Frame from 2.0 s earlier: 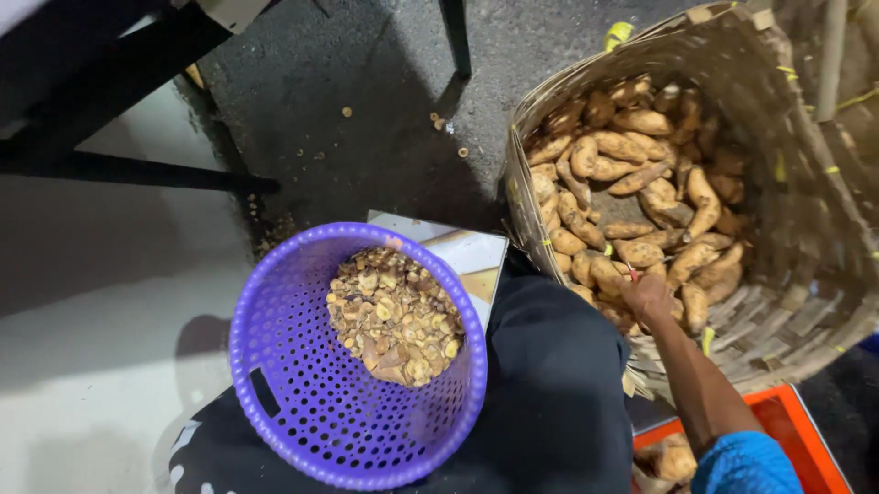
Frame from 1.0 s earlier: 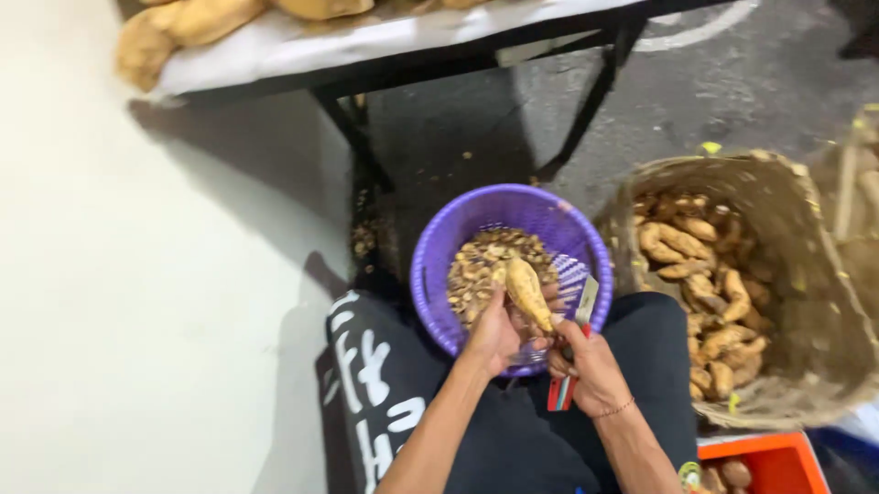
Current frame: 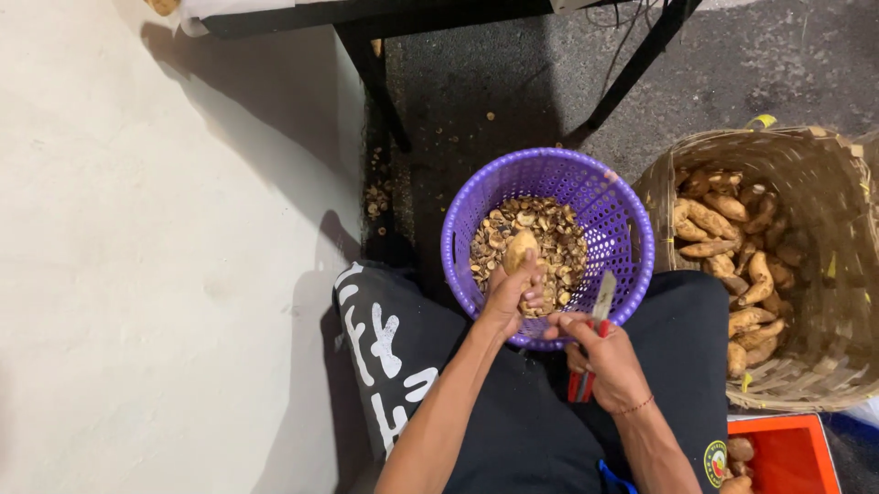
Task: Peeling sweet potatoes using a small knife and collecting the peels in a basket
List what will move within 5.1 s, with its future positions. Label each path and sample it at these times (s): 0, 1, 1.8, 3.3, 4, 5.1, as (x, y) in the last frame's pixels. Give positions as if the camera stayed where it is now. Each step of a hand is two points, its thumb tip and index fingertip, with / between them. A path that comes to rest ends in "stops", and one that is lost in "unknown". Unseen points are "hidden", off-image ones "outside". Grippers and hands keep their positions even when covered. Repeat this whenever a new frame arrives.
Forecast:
small red-handled knife: (596, 333) (621, 329) (607, 270) (628, 265) (632, 265) (601, 284)
tapered sweet potato: (522, 258) (544, 267) (557, 289) (582, 273) (593, 275) (566, 293)
left hand: (537, 254)/(541, 259) (543, 255)/(551, 247) (542, 263)/(565, 271) (551, 272)/(565, 311) (587, 307)/(572, 311) (567, 272)/(578, 275)
right hand: (564, 318)/(549, 319) (588, 312)/(577, 307) (568, 262)/(575, 285) (578, 254)/(589, 252) (588, 250)/(599, 261) (567, 277)/(574, 291)

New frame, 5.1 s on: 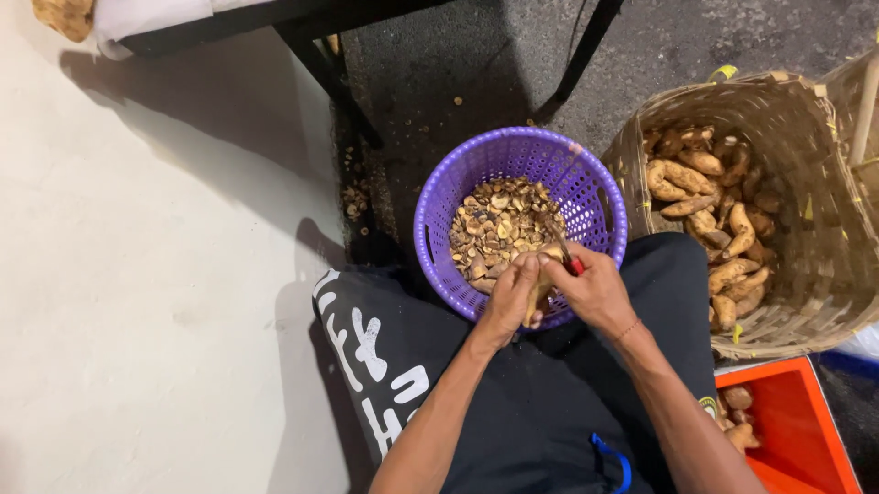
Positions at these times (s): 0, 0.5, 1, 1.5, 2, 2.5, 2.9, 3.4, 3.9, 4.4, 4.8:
small red-handled knife: (574, 262) (599, 242) (596, 247) (638, 237) (580, 265) (587, 263) (583, 258) (620, 258) (591, 283) (601, 281) (630, 276)
tapered sweet potato: (541, 276) (554, 255) (562, 249) (593, 238) (544, 271) (540, 275) (544, 283) (535, 279) (541, 283) (545, 290) (550, 291)
left hand: (539, 255)/(553, 256) (558, 277)/(551, 264) (560, 268)/(553, 288) (527, 274)/(525, 226) (537, 252)/(551, 243) (517, 248)/(556, 283) (561, 276)/(555, 277) (576, 295)/(553, 283) (589, 305)/(559, 291) (591, 312)/(558, 299) (592, 315)/(550, 302)
right hand: (540, 260)/(549, 273) (566, 233)/(572, 255) (549, 243)/(566, 253) (595, 221)/(606, 243) (539, 262)/(553, 260) (549, 254)/(549, 259) (552, 253)/(550, 261) (590, 246)/(613, 275) (569, 279)/(583, 284) (586, 272)/(593, 277) (619, 276)/(619, 271)

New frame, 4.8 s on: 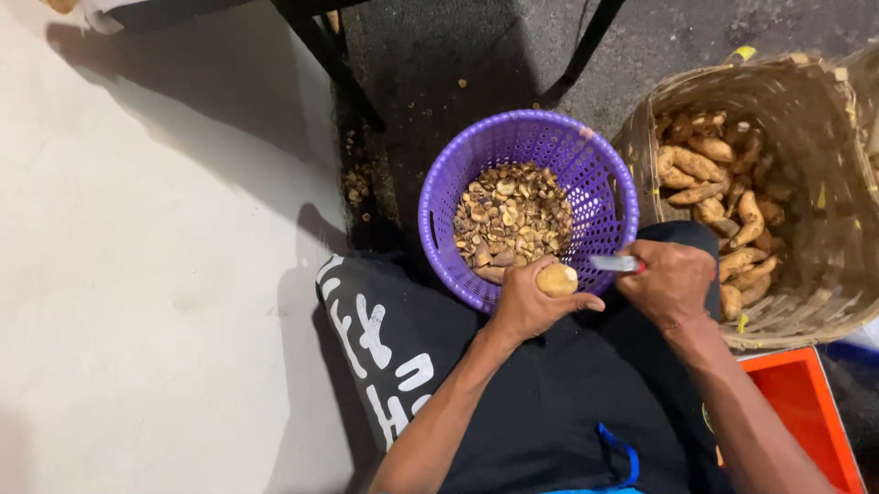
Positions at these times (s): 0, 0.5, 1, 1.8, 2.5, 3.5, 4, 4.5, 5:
small red-handled knife: (637, 265) (604, 281) (636, 260) (603, 282) (609, 280) (626, 254) (602, 280) (607, 265) (601, 278)
right hand: (626, 265)/(626, 260) (587, 273)/(597, 283) (622, 259)/(624, 257) (577, 277)/(597, 285) (590, 276)/(596, 278) (610, 256)/(619, 259) (563, 288)/(586, 280) (585, 266)/(598, 267) (579, 268)/(590, 277)

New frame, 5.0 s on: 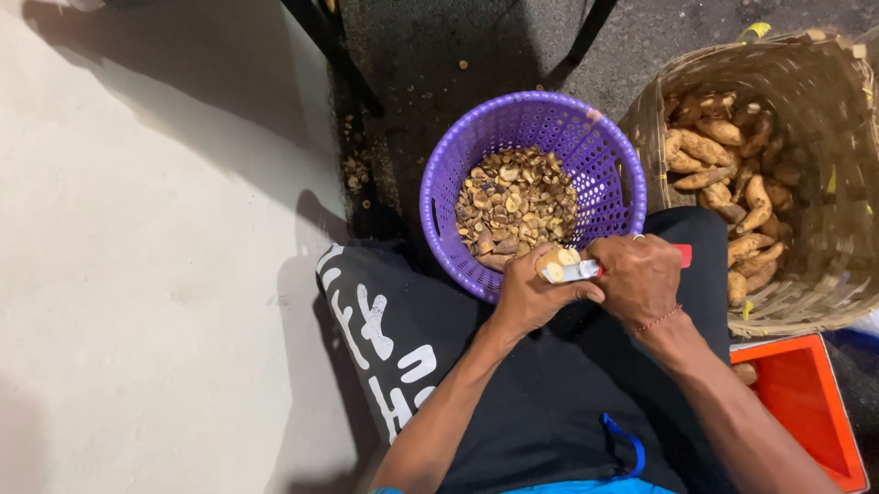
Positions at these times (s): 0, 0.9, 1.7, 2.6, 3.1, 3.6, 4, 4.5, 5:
small red-handled knife: (607, 266) (625, 247) (600, 253) (615, 253) (599, 268) (606, 270) (656, 247) (620, 262) (606, 271)
tapered sweet potato: (556, 263) (562, 277) (529, 231) (550, 265) (550, 266) (558, 274) (568, 273) (557, 272) (561, 270)
left hand: (609, 290)/(573, 270) (607, 304)/(569, 280) (531, 220)/(535, 203) (579, 282)/(568, 279) (580, 285)/(572, 283) (583, 291)/(579, 284) (593, 285)/(572, 268) (585, 289)/(575, 278) (589, 291)/(576, 286)
right hand: (585, 256)/(596, 264) (608, 246)/(618, 250) (555, 251)/(559, 237) (589, 232)/(617, 263) (585, 256)/(595, 267) (588, 254)/(599, 270) (651, 241)/(656, 255) (608, 253)/(615, 260) (592, 269)/(602, 273)

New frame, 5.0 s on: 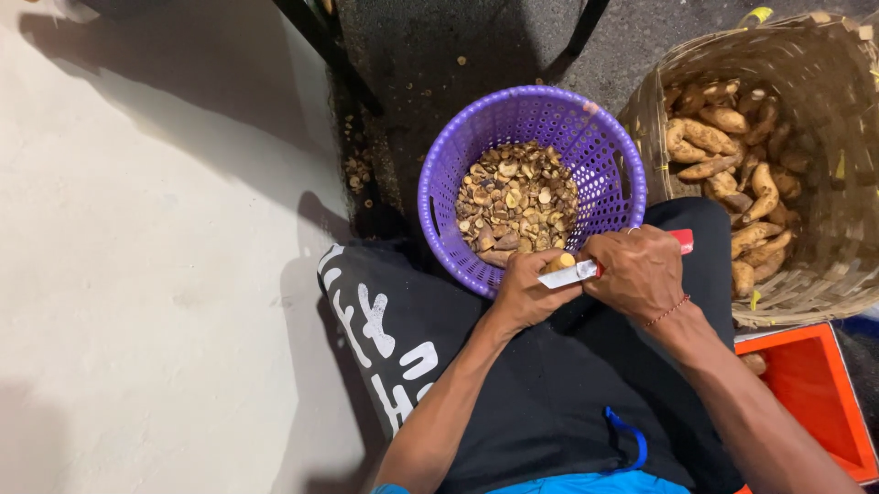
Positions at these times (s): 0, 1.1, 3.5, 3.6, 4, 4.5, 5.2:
small red-handled knife: (606, 265) (602, 256) (729, 228) (731, 226) (764, 214) (837, 214) (618, 276)
curved sweet potato: (765, 192) (765, 192) (765, 192) (765, 192) (761, 201) (781, 179) (511, 248)
left hand: (587, 286)/(574, 280) (575, 280)/(564, 247) unknown
right hand: (591, 263)/(601, 267) (575, 257)/(592, 252) (714, 232)/(727, 220) (717, 232)/(726, 221) (756, 224)/(761, 217) (806, 200)/(800, 199) (577, 271)/(573, 267)

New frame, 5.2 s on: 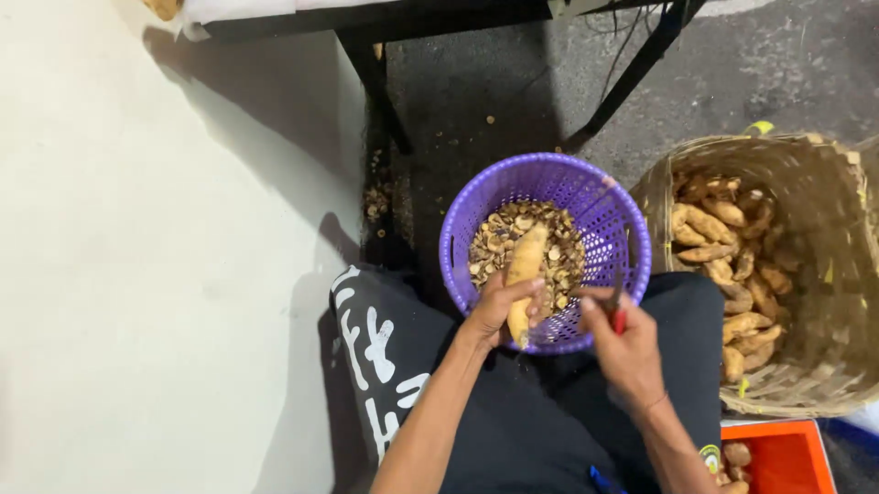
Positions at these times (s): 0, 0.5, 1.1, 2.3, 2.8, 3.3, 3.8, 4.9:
small red-handled knife: (618, 316) (609, 273) (608, 266) (619, 276) (589, 276) (633, 258) (629, 257) (595, 277)
curved sweet potato: (525, 279) (565, 297) (565, 315) (582, 310) (561, 281) (577, 298) (573, 293) (553, 295)
left hand: (546, 285)/(546, 274) (565, 325)/(564, 296) (566, 283)/(587, 318) (582, 308)/(571, 331) (534, 281)/(549, 317) (554, 281)/(584, 317) (585, 313)/(570, 274) (576, 320)/(567, 300)
right hand: (583, 306)/(579, 302) (575, 263)/(587, 271) (568, 264)/(577, 268) (588, 267)/(600, 282) (551, 270)/(576, 258) (597, 248)/(604, 269) (603, 248)/(611, 270) (570, 264)/(591, 282)

